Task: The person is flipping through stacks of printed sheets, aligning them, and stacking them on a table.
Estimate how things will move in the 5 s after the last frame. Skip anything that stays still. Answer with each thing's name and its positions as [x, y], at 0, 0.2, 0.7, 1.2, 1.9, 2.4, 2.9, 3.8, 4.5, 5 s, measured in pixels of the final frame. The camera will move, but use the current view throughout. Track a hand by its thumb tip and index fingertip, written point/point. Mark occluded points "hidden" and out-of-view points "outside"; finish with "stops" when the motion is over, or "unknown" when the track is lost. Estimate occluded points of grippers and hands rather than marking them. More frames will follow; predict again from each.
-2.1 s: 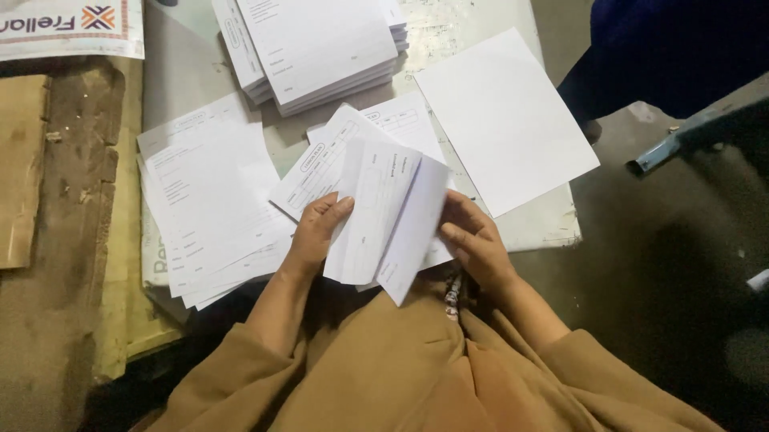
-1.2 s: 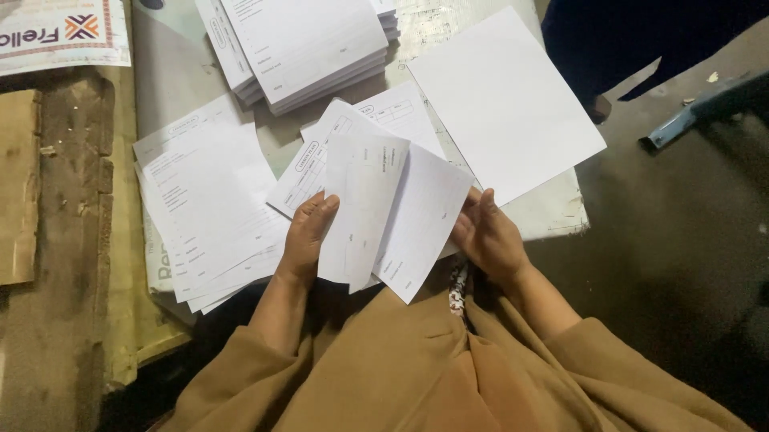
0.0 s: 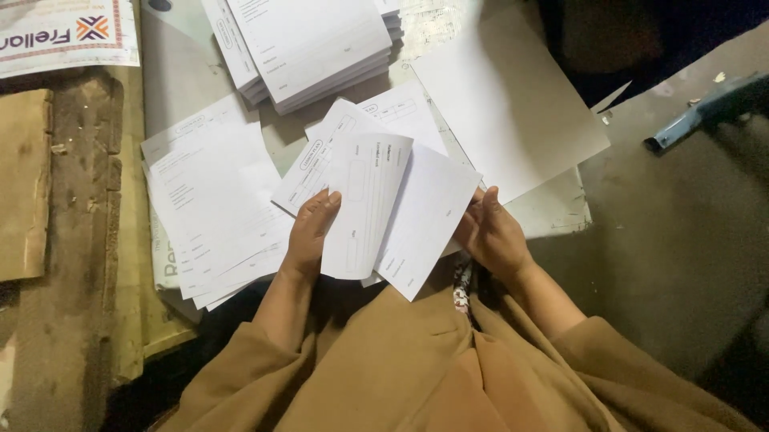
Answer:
sheaf of printed lesson plan sheets: [427, 220] [423, 220] [425, 220] [396, 203] [395, 206] [401, 212] [419, 221] stops
left hand: [340, 188]/[354, 201] [340, 187]/[354, 198] [343, 196]/[332, 153] [356, 206]/[363, 192] [354, 193]/[358, 200] stops
right hand: [495, 189]/[448, 175] [438, 222]/[439, 181] [469, 204]/[443, 179] [413, 249]/[400, 205] [406, 255]/[396, 205] [419, 243]/[417, 186] [445, 220]/[431, 182] [456, 213]/[424, 178] [460, 212]/[428, 179] [464, 211]/[432, 179]

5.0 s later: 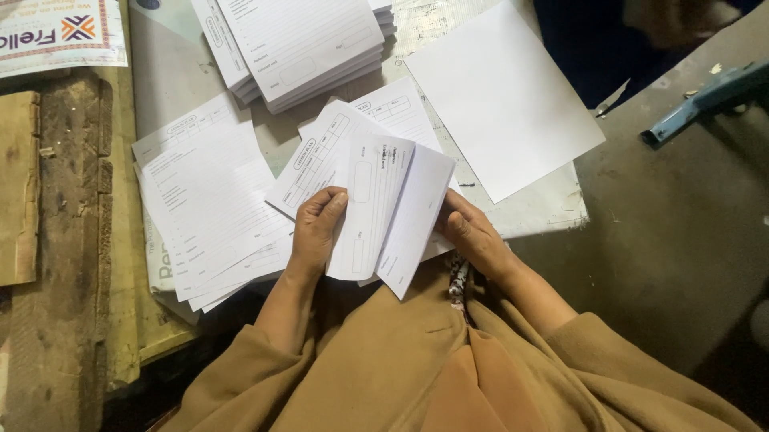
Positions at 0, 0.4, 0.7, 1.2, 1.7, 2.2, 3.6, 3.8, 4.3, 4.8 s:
sheaf of printed lesson plan sheets: [367, 198] [366, 197] [366, 195] [370, 192] [370, 194] [368, 195] [365, 184] [365, 182] [353, 183] [370, 179]
left hand: [342, 192]/[350, 199] [344, 191]/[351, 199] [346, 190]/[353, 200] [348, 191]/[356, 203] [348, 192]/[354, 201] [346, 193]/[351, 202] [373, 211]/[364, 199] [377, 212]/[373, 195] [383, 228]/[372, 185] [381, 228]/[375, 188]
right hand: [457, 208]/[425, 176] [452, 212]/[420, 176] [452, 210]/[424, 175] [453, 211]/[423, 178] [454, 210]/[426, 176] [453, 211]/[425, 177] [433, 215]/[422, 176] [430, 218]/[422, 176] [435, 221]/[423, 182] [427, 221]/[424, 184]

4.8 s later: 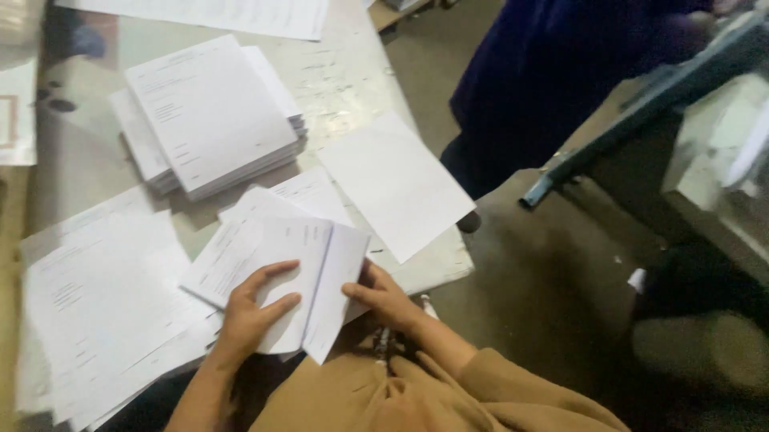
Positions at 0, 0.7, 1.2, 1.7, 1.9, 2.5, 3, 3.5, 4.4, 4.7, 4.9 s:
sheaf of printed lesson plan sheets: [284, 252] [267, 252] [220, 281] [141, 287] outside outside outside outside hidden hidden hidden
sheaf of printed lesson plan sheets: [336, 288] [334, 285] [324, 277] [311, 271] [304, 269] [300, 266] [295, 273] [310, 267] [289, 278] stops
left hand: [299, 299]/[293, 262] [292, 297]/[283, 261] [254, 297]/[238, 255] [185, 296]/[167, 255] [26, 312]/outside outside outside [269, 267]/[268, 239] [355, 269]/[352, 258] [363, 258]/[345, 249] [367, 267]/[341, 254]
right hand: [341, 288]/[337, 256] [341, 293]/[340, 268] [344, 293]/[342, 278] [347, 290]/[342, 279] [344, 288]/[342, 281] [346, 288]/[346, 278] [334, 298]/[344, 281] [369, 267]/[364, 243] [372, 314]/[392, 318] [376, 322]/[385, 327] [382, 326]/[384, 326]

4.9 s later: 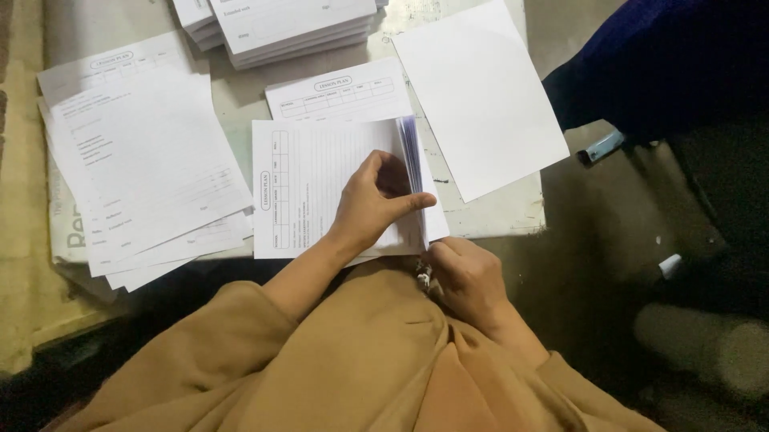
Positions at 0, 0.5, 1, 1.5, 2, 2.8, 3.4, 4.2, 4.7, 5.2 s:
left hand: [436, 199]/[403, 175] [430, 196]/[401, 168] [427, 204]/[371, 125] [426, 197]/[405, 179] [419, 189]/[410, 176] [424, 193]/[407, 181] [424, 193]/[407, 182] [422, 187]/[407, 180] [420, 186]/[410, 178] [417, 183]/[410, 177]

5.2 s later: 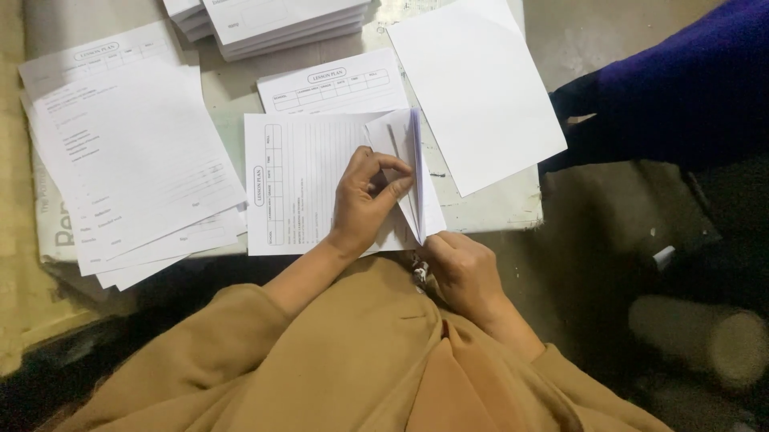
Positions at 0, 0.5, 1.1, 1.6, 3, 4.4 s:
sheaf of printed lesson plan sheets: [327, 182] [326, 181] [325, 182] [325, 182] [325, 183] outside
left hand: [415, 177]/[408, 172] [412, 176]/[397, 169] [410, 174]/[393, 164] [413, 175]/[403, 169] [404, 174]/[399, 170] outside
right hand: [424, 250]/[428, 262] [427, 250]/[433, 263] [427, 249]/[434, 264] [428, 249]/[436, 266] [424, 251]/[430, 265] [405, 282]/[411, 274]

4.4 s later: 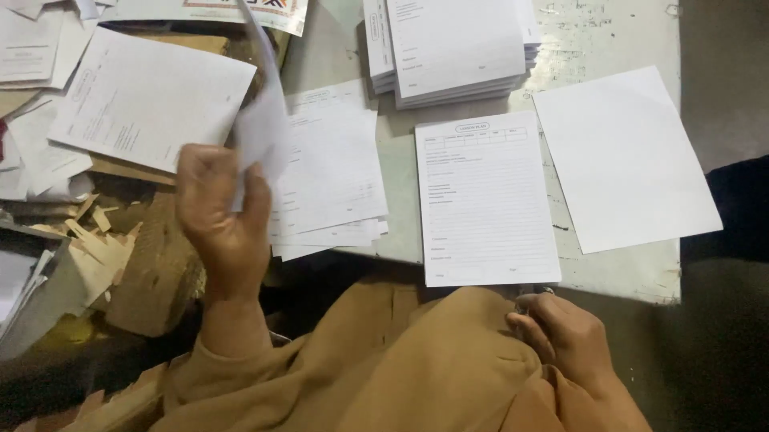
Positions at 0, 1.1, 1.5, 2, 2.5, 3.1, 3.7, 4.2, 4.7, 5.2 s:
sheaf of printed lesson plan sheets: [263, 114] [330, 170] stops
thick stack of lesson plan sheets: [485, 198] [485, 198] [484, 182] [477, 185] [481, 196] [484, 196] [484, 195] [481, 188] stops
left hand: [257, 160]/[258, 170] [470, 253]/[482, 223] [489, 277]/[506, 245] [460, 205]/[470, 217] [453, 205]/[454, 218] [455, 206]/[453, 217] [458, 211]/[465, 225] [528, 222]/[531, 222] [515, 198]/[517, 198] [514, 182]/[505, 183]
right hand: [514, 316]/[520, 311] [533, 292]/[522, 291] [524, 294]/[511, 268] [527, 295]/[523, 267] [530, 297]/[526, 287] [533, 291]/[532, 282] [561, 285]/[549, 270] [561, 270]/[554, 283] [537, 271]/[551, 283] [540, 271]/[558, 282]

